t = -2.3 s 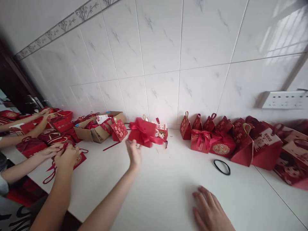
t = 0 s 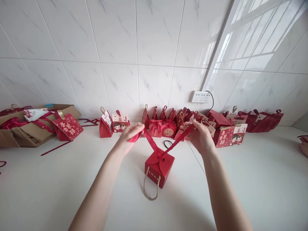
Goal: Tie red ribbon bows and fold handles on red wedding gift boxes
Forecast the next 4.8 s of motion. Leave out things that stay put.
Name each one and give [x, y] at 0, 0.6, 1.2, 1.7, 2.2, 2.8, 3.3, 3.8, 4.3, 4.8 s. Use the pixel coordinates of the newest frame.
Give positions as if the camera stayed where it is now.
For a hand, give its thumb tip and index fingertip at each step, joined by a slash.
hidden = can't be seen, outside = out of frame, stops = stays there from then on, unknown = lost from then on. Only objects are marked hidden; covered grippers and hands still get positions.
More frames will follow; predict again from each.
red gift box with ribbon bow and gold rope handle: [159, 167] [160, 158] [160, 162] [160, 162] [152, 183] [152, 226] outside outside [155, 230] outside
left hand: [145, 127]/[142, 134] [153, 121]/[157, 124] [156, 160]/[153, 157] [152, 157]/[148, 155] [144, 177]/[134, 188] [139, 221]/outside [134, 225]/outside [141, 225]/outside [140, 228]/[137, 230] [137, 228]/[139, 229]
right hand: [192, 122]/[191, 126] [174, 119]/[165, 119] [167, 156]/[170, 154] [166, 162]/[172, 158] [160, 179]/[168, 191] [173, 214]/[182, 230] [177, 217]/outside [177, 230]/outside [158, 210]/[155, 210] [155, 208]/[148, 205]

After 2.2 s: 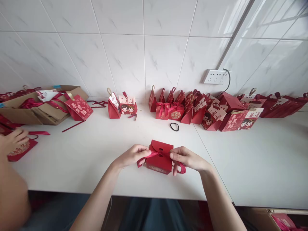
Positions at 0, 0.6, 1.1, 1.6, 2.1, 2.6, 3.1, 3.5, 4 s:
red gift box with ribbon bow and gold rope handle: [160, 157] [160, 187] [161, 192] stops
left hand: [153, 152]/[144, 161] [150, 183]/[142, 196] [146, 185]/[132, 196] [151, 186]/[143, 199] [151, 188]/[148, 190] [149, 187]/[150, 188] [149, 189]/[149, 181] [158, 175]/[160, 182] [155, 171]/[162, 175]
right hand: [168, 155]/[174, 164] [179, 181]/[184, 192] [181, 183]/[190, 194] [182, 191]/[180, 196] [166, 177]/[162, 177] [163, 176]/[157, 173] [163, 177]/[163, 172] [164, 175]/[163, 163] [163, 176]/[163, 156]

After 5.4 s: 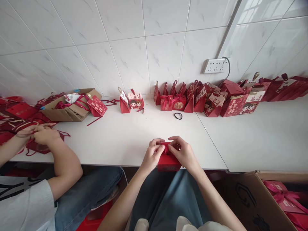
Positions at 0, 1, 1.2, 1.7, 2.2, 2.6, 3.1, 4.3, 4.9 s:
red gift box with ribbon bow and gold rope handle: [168, 157] [168, 155] [169, 155] [169, 155] [168, 154] [167, 155] [167, 155] [160, 145] [163, 150]
left hand: [163, 145]/[166, 154] [164, 146]/[167, 155] [161, 144]/[162, 150] [157, 149]/[159, 151] [160, 152]/[160, 155] [158, 149]/[158, 157] [156, 149]/[156, 157] [150, 142]/[148, 138] [153, 147]/[151, 143]
right hand: [170, 145]/[168, 140] [172, 148]/[169, 153] [176, 147]/[173, 152] [183, 153]/[175, 154] [174, 151]/[185, 164] [176, 150]/[180, 157] [181, 150]/[183, 156] [174, 136]/[175, 146] [178, 155]/[179, 166]

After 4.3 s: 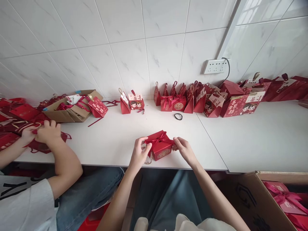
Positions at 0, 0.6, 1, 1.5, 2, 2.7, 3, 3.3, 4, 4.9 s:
red gift box with ribbon bow and gold rope handle: [160, 146] [163, 151] stops
left hand: [151, 143]/[148, 138] [153, 147]/[151, 143] [159, 155]/[156, 142] [159, 146]/[160, 146] [161, 146]/[161, 146] [161, 146]/[162, 147] [161, 147]/[162, 147] [161, 147]/[162, 147] [160, 145]/[158, 140] [152, 146]/[153, 144]
right hand: [173, 137]/[175, 147] [177, 156]/[179, 166] [154, 164]/[157, 176] [157, 163]/[160, 176] [157, 165]/[162, 178] [159, 171]/[163, 181] [186, 145]/[174, 164] [175, 151]/[175, 163] [188, 143]/[186, 150] [173, 144]/[171, 142]

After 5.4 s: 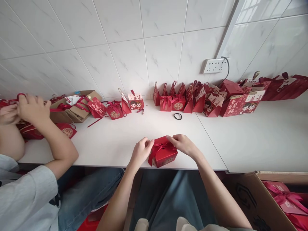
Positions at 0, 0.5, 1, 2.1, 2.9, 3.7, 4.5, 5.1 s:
left hand: [154, 140]/[149, 148] [149, 146]/[148, 155] [149, 145]/[149, 154] [166, 148]/[166, 148] [166, 147]/[164, 148] [154, 145]/[150, 154] [152, 144]/[152, 154] [156, 142]/[155, 148]
right hand: [167, 136]/[175, 146] [171, 141]/[174, 147] [176, 140]/[177, 147] [164, 170]/[160, 170] [185, 163]/[179, 166] [168, 137]/[176, 146] [179, 145]/[178, 148] [170, 161]/[177, 134]

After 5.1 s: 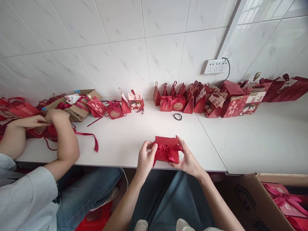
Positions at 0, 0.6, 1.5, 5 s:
red gift box with ribbon bow and gold rope handle: [167, 150] [191, 157] hidden hidden
left hand: [156, 143]/[155, 148] [193, 181]/[197, 186] [183, 156]/[181, 150] [169, 153]/[166, 141]
right hand: [170, 162]/[177, 135] [186, 169]/[220, 142] unknown

